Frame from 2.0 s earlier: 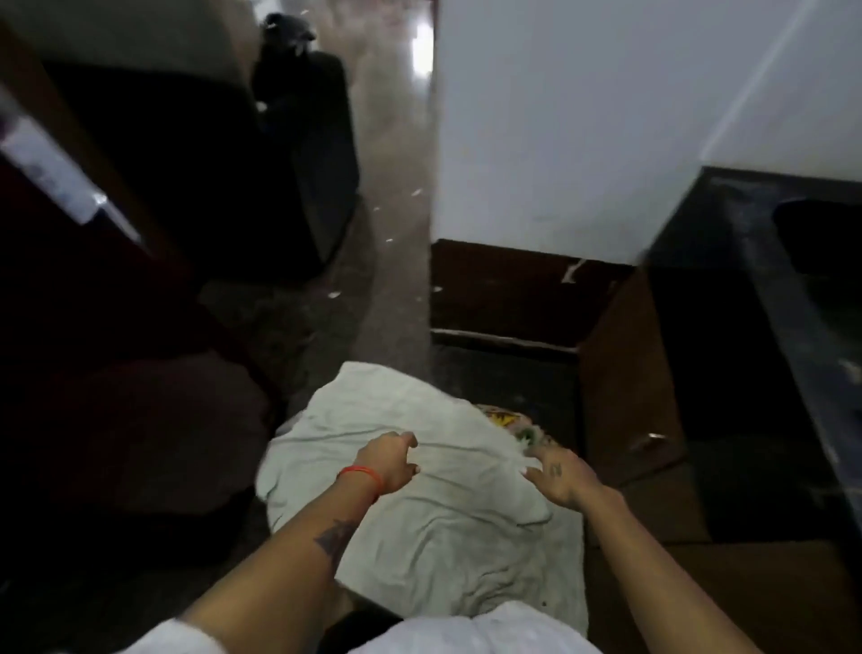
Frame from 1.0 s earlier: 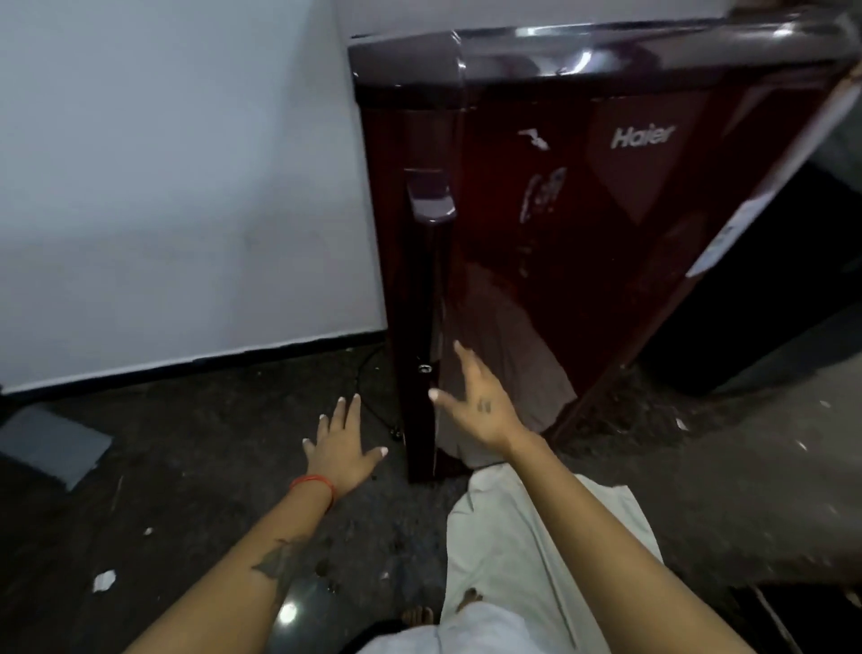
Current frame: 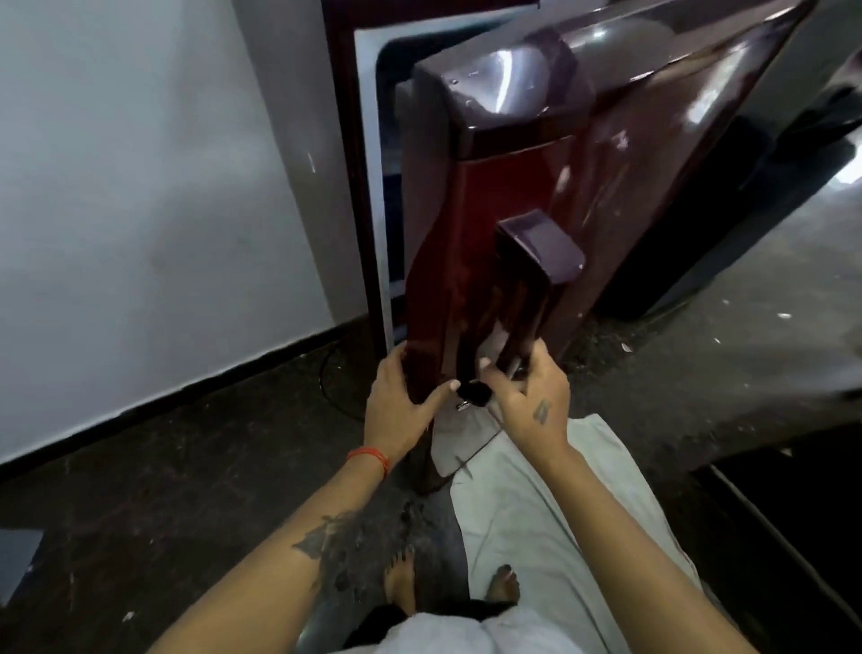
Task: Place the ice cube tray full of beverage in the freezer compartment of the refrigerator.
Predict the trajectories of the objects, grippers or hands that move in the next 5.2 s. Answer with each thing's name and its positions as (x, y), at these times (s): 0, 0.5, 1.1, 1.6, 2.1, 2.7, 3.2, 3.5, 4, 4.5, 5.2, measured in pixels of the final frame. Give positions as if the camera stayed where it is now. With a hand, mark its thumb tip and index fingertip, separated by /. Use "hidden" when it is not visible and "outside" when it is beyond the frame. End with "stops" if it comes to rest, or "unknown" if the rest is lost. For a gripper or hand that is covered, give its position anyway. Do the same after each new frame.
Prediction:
maroon refrigerator door: (545, 229) (592, 290) (677, 329) (721, 287) (731, 259) (699, 233) (738, 234) stops
left hand: (460, 380)/(414, 340) (592, 501)/(539, 446) (805, 577)/(778, 485) outside outside outside outside outside outside unknown
right hand: (482, 359)/(496, 349) (651, 456)/(675, 437) outside outside outside outside outside outside outside unknown

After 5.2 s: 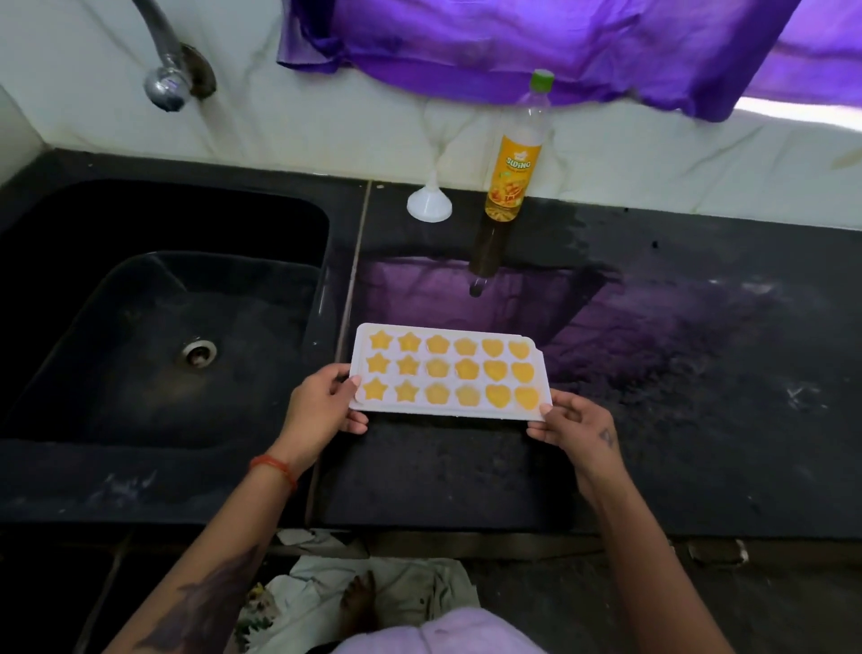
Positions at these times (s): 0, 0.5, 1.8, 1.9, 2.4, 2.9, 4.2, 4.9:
white ice cube tray: (450, 371) (395, 420) hidden hidden hidden hidden hidden hidden
left hand: (354, 375)/(360, 370) (275, 472)/(273, 451) unknown
right hand: (542, 406)/(540, 393) (502, 418)/(494, 399) unknown

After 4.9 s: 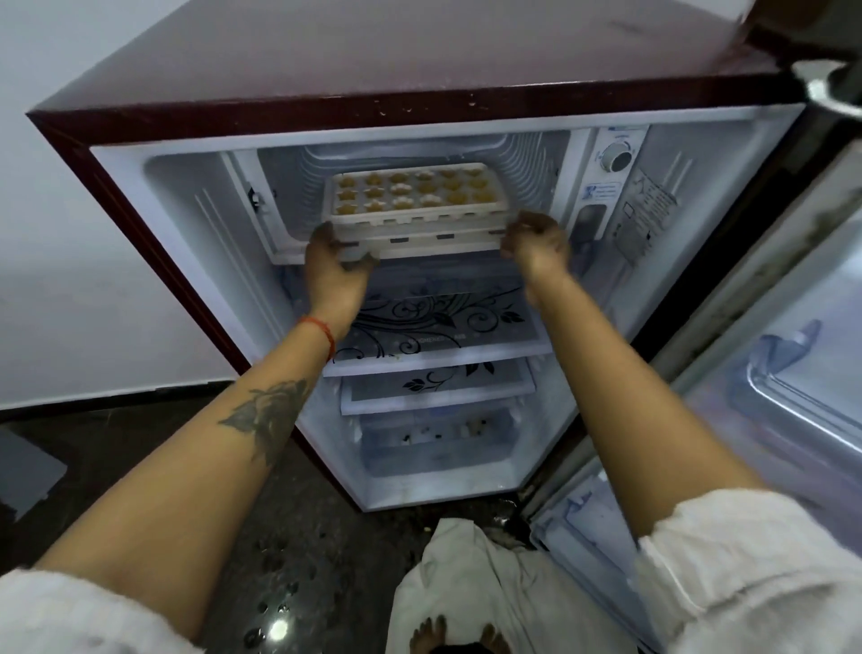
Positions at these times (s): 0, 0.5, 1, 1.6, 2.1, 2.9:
maroon refrigerator door: (754, 418) (754, 418) outside hidden hidden outside
left hand: (371, 253)/(343, 231) (583, 564)/(584, 518) outside outside outside outside
right hand: (509, 230)/(506, 225) (669, 591)/(670, 557) outside outside unknown

